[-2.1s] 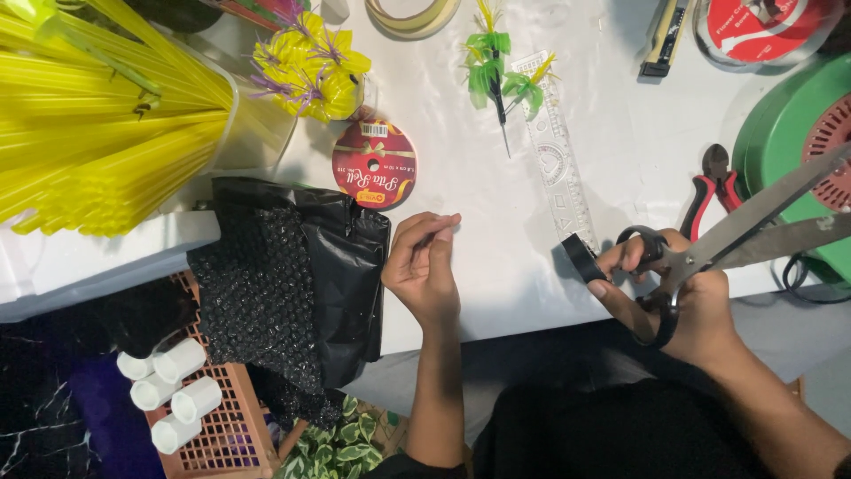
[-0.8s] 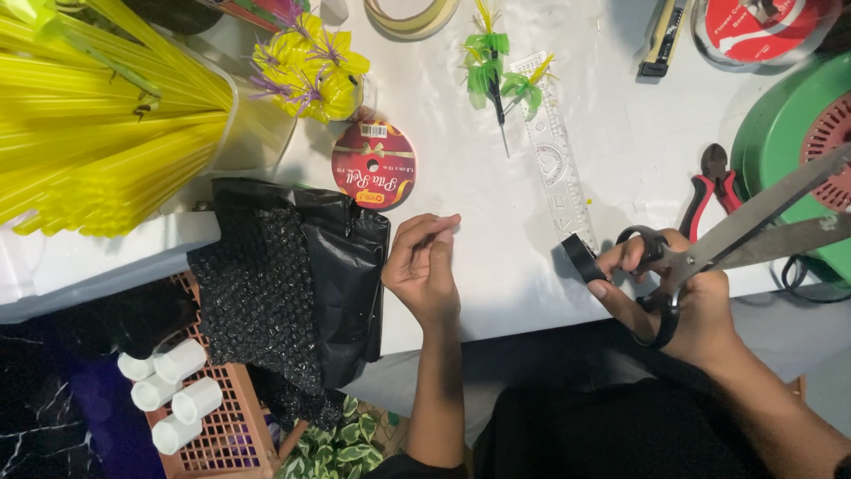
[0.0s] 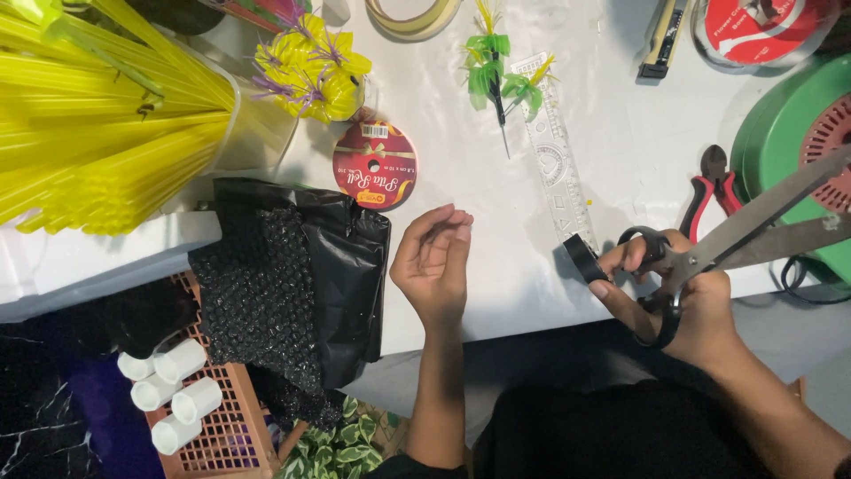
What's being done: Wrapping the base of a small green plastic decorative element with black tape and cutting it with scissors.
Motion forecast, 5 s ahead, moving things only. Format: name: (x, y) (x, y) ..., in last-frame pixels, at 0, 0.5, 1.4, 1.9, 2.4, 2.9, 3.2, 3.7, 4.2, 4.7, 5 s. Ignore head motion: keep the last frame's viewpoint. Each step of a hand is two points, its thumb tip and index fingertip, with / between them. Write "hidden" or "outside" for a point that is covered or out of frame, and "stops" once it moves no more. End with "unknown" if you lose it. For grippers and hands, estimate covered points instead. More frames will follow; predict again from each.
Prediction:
black-handled scissors: (691, 261) (695, 256) (691, 245) (695, 202) (678, 214) (676, 226) (669, 195) (639, 184) (625, 188) (697, 229) (689, 236)
black tape roll: (582, 258) (587, 253) (581, 250) (570, 217) (558, 194) (565, 204) (569, 208) (576, 251) (557, 246) (585, 268) (569, 247)
left hand: (464, 229)/(450, 210) (465, 218)/(443, 198) (457, 206)/(430, 186) (532, 194)/(505, 143) (540, 180)/(545, 162) (540, 178)/(542, 185) (540, 184)/(543, 185) (540, 196)/(541, 199) (541, 205)/(545, 204) (555, 215)/(557, 213) (546, 199)/(548, 197)
right hand: (600, 285)/(634, 268) (602, 279)/(638, 264) (596, 276)/(629, 260) (583, 241)/(622, 220) (573, 224)/(615, 210) (578, 232)/(617, 219) (581, 236)/(620, 212) (575, 245)/(605, 242) (568, 235)/(589, 240) (630, 278)/(647, 270) (601, 271)/(630, 263)

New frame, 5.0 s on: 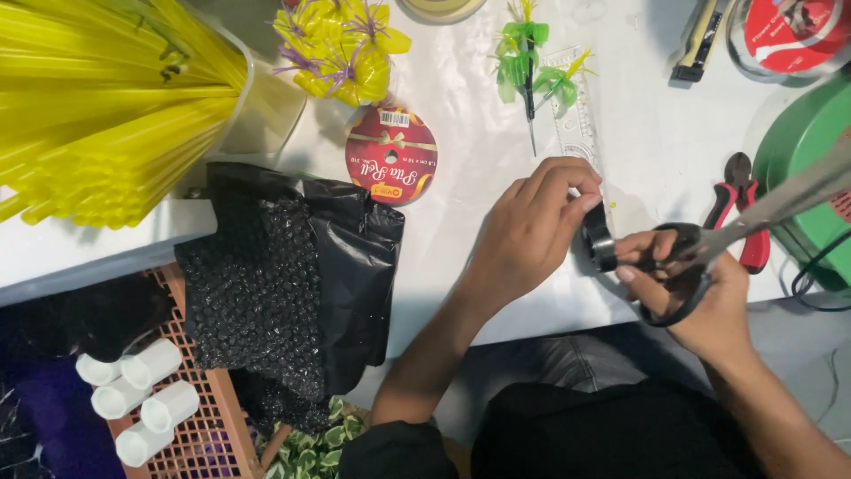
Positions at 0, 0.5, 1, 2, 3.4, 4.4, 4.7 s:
black-handled scissors: (718, 239) (665, 210) (654, 229) (662, 249) (649, 244) (640, 250) (641, 245)
black tape roll: (600, 247) (559, 237) (557, 241) (551, 249) stops
left hand: (588, 197)/(589, 195) (566, 222)/(565, 187) (589, 242)/(562, 191) (573, 269)/(576, 194) (576, 271)/(579, 196) stops
right hand: (624, 272)/(656, 266) (584, 249)/(611, 240) (578, 270)/(609, 257) (706, 310)/(747, 287) (693, 304)/(737, 275) (686, 297)/(728, 273) (683, 306)/(724, 275)

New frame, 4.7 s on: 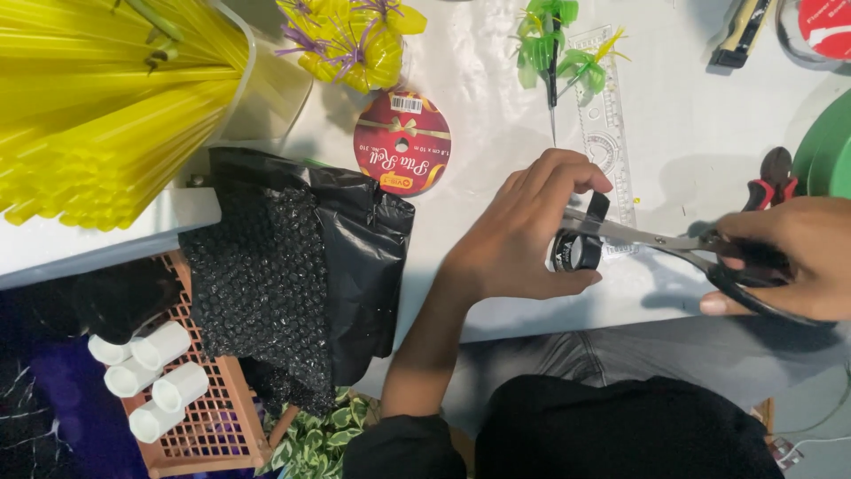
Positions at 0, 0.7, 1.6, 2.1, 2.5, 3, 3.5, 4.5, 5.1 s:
black-handled scissors: (661, 241) (624, 205) (562, 212) stops
black tape roll: (574, 253) (544, 244) stops
short strip of black tape: hidden (548, 142) (588, 125) (606, 117) (581, 75) (744, 15) (711, 32) outside outside
green plastic flower sprig on black stem: (545, 43) (545, 43) (545, 43) (545, 43) (545, 43) (545, 43) (535, 33) outside outside
small green plastic flower: (582, 68) (582, 68) (582, 68) (582, 68) (582, 68) (582, 68) (573, 64) (564, 27) (568, 41)
left hand: (597, 276)/(605, 193) (558, 220)/(522, 137) (590, 249)/(548, 226) (569, 124)/(591, 99) (543, 89)/(570, 63) (574, 81)/(564, 77) (565, 80)/(556, 88) (588, 47)/(585, 27) (593, 56)/(588, 35)
right hand: (703, 307)/(750, 277) (663, 264)/(713, 214) (639, 252)/(656, 208) (617, 131)/(634, 100) (602, 81)/(603, 78) (666, 94)/(749, 45) (629, 117)/(710, 60) (623, 16)/outside (621, 31)/outside

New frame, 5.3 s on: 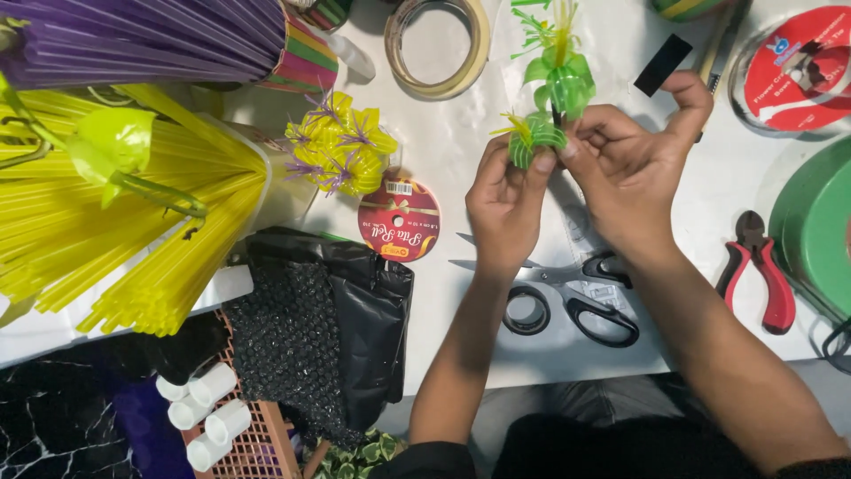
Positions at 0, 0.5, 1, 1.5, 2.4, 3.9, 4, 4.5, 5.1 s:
short strip of black tape: (662, 64) (662, 69) (665, 70) (674, 92) (670, 89) (685, 136) (688, 135) (705, 86) (752, 61)
green plastic flower sprig on black stem: (561, 80) (568, 90) (572, 80) (541, 80) (512, 88) (510, 91) (518, 88) (520, 89) (511, 94)
small green plastic flower: (533, 136) (533, 138) (531, 135) (534, 143) (537, 142) (546, 141) (551, 144) (550, 141) (593, 119)
left hand: (544, 158)/(542, 150) (544, 160)/(542, 152) (540, 157)/(540, 150) (543, 162)/(539, 146) (545, 165)/(536, 152) (526, 166)/(521, 149) (523, 168)/(525, 148) (532, 166)/(530, 153) (543, 162)/(529, 164)
right hand: (564, 141)/(650, 93) (565, 143)/(654, 96) (563, 140)/(656, 98) (569, 137)/(667, 120) (563, 140)/(659, 121) (549, 165)/(675, 156) (550, 167)/(677, 155) (557, 152)/(682, 115) (595, 132)/(737, 84)

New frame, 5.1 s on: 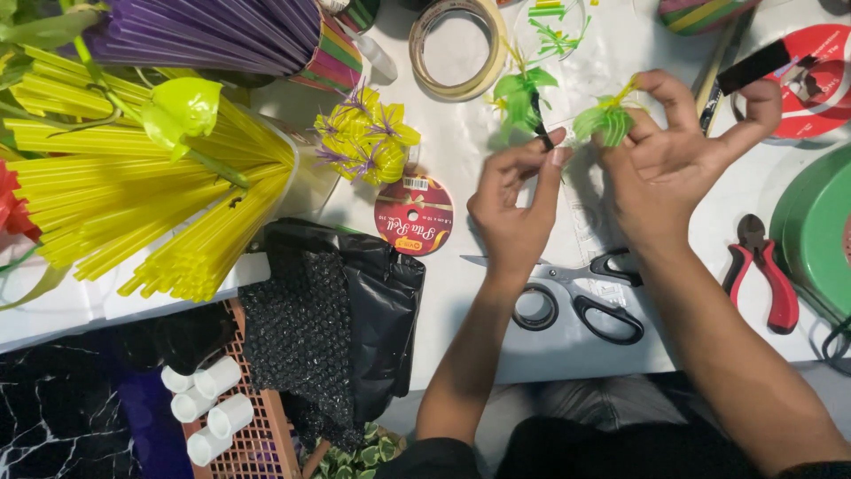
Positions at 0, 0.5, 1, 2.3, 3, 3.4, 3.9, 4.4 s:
short strip of black tape: (753, 67) (709, 65) (706, 70) (686, 73) (701, 80) (699, 83) (697, 80) (572, 150)
green plastic flower sprig on black stem: (525, 98) (532, 111) (529, 104) (547, 95) (544, 96) (549, 98) (519, 90) (508, 86)
small green plastic flower: (602, 122) (591, 126) (586, 127) (583, 125) (578, 132) (579, 139) (557, 120) (544, 115)
left hand: (556, 159)/(543, 160) (542, 156)/(519, 178) (566, 162)/(518, 148) (570, 166)/(561, 144) (560, 166)/(549, 143) (556, 168)/(555, 147) (547, 160)/(535, 132) (530, 152)/(510, 136)
right hand: (606, 133)/(739, 85) (586, 139)/(691, 93) (582, 138)/(690, 96) (580, 141)/(676, 95) (579, 143)/(685, 109) (576, 146)/(688, 112) (605, 143)/(690, 105) (581, 154)/(589, 153)

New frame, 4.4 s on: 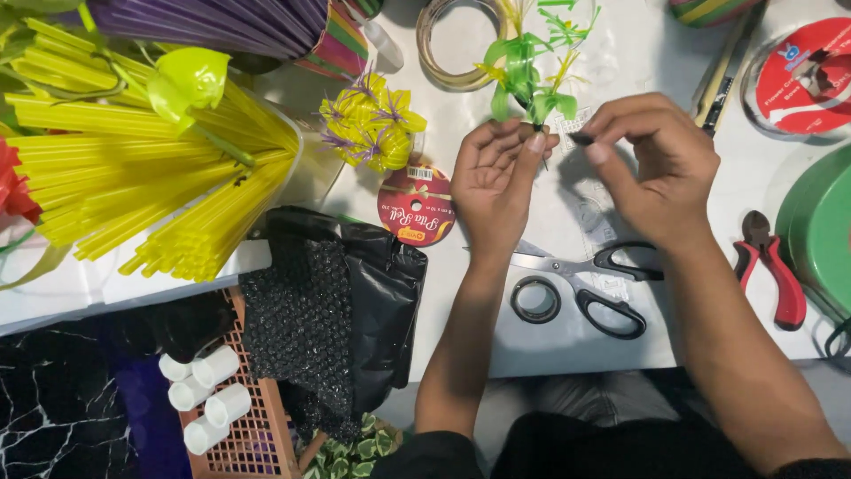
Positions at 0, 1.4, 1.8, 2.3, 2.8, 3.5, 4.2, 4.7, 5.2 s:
short strip of black tape: (581, 137) (562, 146) (585, 135) (584, 137) (588, 138) (591, 136) (568, 142) stops
green plastic flower sprig on black stem: (517, 72) (537, 65) (559, 72) (555, 73) (566, 75) (575, 74) (578, 90) (572, 72) (571, 73)
small green plastic flower: (553, 102) (566, 103) (587, 108) (583, 110) (588, 115) (594, 114) (599, 134) (593, 118) (593, 117)
left hand: (537, 140)/(517, 124) (542, 147)/(512, 135) (557, 148)/(526, 141) (553, 153)/(527, 151) (551, 154)/(529, 151) (556, 155)/(536, 137) (552, 163)/(535, 137) (554, 153)/(527, 141) (561, 163)/(536, 140)
right hand: (590, 142)/(598, 141) (569, 143)/(575, 139) (572, 135)/(582, 129) (562, 135)/(579, 132) (560, 134)/(581, 132) (563, 130)/(580, 131) (564, 153)/(583, 154) (574, 134)/(582, 136) (571, 142)/(576, 140)

